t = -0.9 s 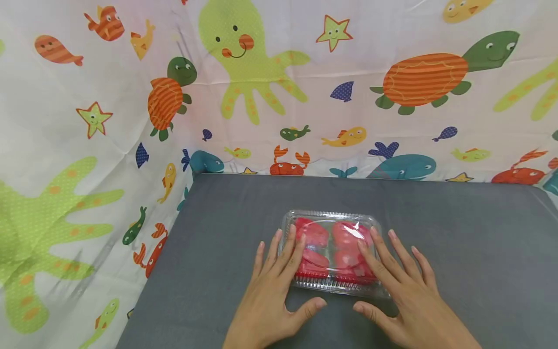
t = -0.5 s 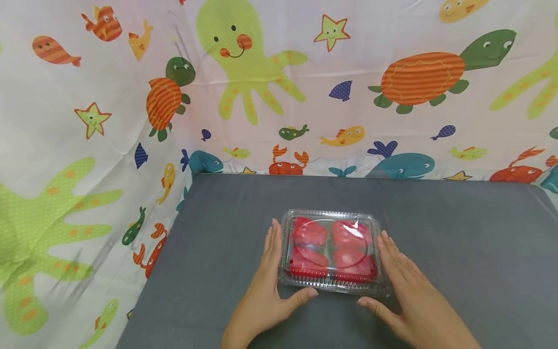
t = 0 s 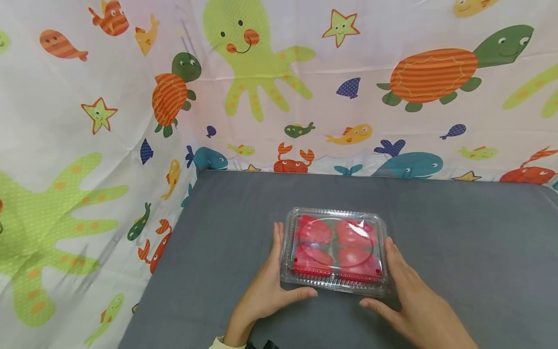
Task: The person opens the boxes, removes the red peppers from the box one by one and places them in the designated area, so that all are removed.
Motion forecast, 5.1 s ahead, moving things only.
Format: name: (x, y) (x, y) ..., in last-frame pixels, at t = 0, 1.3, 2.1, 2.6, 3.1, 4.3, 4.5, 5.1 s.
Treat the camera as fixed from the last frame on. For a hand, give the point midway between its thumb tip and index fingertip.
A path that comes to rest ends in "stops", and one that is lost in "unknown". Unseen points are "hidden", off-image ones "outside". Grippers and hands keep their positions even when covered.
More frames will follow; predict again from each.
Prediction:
clear plastic clamshell box: (336, 250) (334, 249) (334, 246) (334, 245) (334, 244) (336, 239) (336, 236) (337, 229)
left hand: (296, 253) (295, 251) (288, 246) (287, 243) stops
right hand: (373, 271) (376, 267) (372, 269) (375, 272) (379, 268) (393, 214) (392, 207) (389, 185)

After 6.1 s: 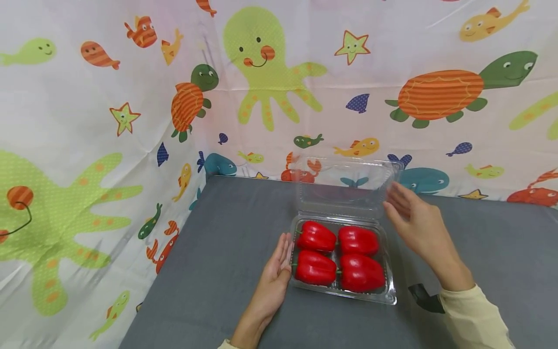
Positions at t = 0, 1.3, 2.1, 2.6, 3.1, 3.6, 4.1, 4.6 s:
right hand: (387, 195) (381, 201) (377, 210) (367, 219) (353, 262) (353, 270) stops

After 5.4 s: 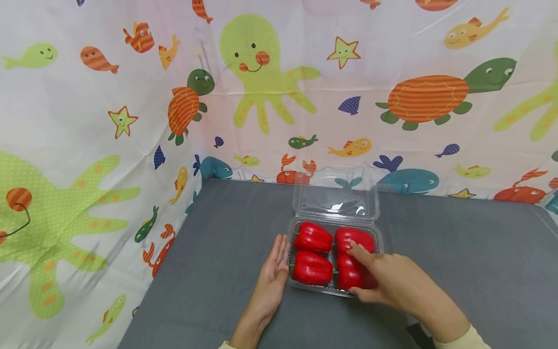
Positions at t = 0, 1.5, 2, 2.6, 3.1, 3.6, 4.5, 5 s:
red bell pepper: (357, 272) (357, 270) (357, 267) (382, 240) (398, 229) (411, 226) (409, 228) (407, 230)
right hand: (351, 274) (353, 272) (355, 269) (381, 243) (397, 233) (409, 229) (404, 231) (402, 230)

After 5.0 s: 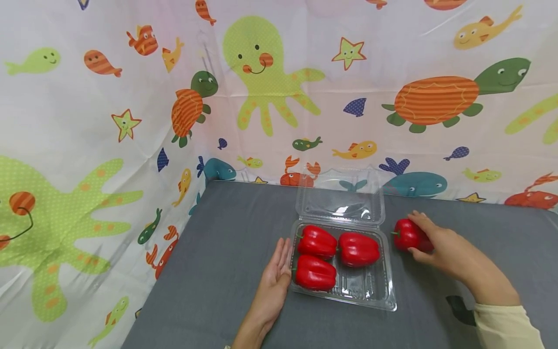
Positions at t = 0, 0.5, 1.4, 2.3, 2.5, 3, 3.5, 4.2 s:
right hand: (409, 235) (408, 233) (384, 236) (356, 249) stops

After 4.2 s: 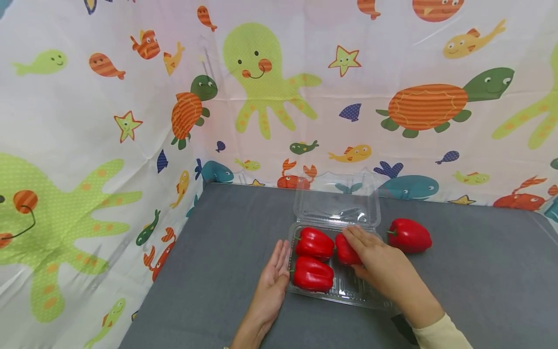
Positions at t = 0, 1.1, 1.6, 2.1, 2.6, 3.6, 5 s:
red bell pepper: (355, 248) (361, 245) (373, 237) (392, 230) (409, 231) (439, 227) (463, 237)
right hand: (349, 251) (358, 249) (375, 242) (393, 232) (413, 229) (442, 225) (465, 236)

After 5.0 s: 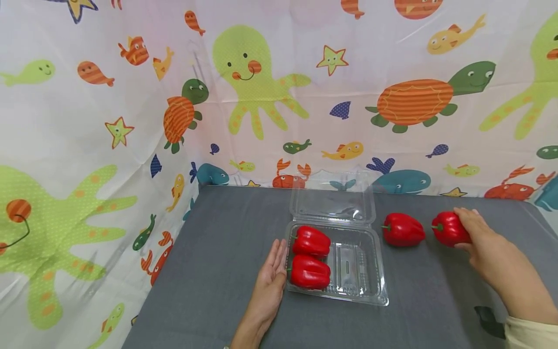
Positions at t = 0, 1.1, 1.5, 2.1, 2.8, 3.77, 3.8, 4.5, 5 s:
red bell pepper: (453, 229) (454, 235) (453, 237) (453, 236) (460, 239) stops
right hand: (457, 227) (455, 234) (453, 233) (454, 233) (428, 236) (344, 245) (342, 245) (310, 266) (305, 269)

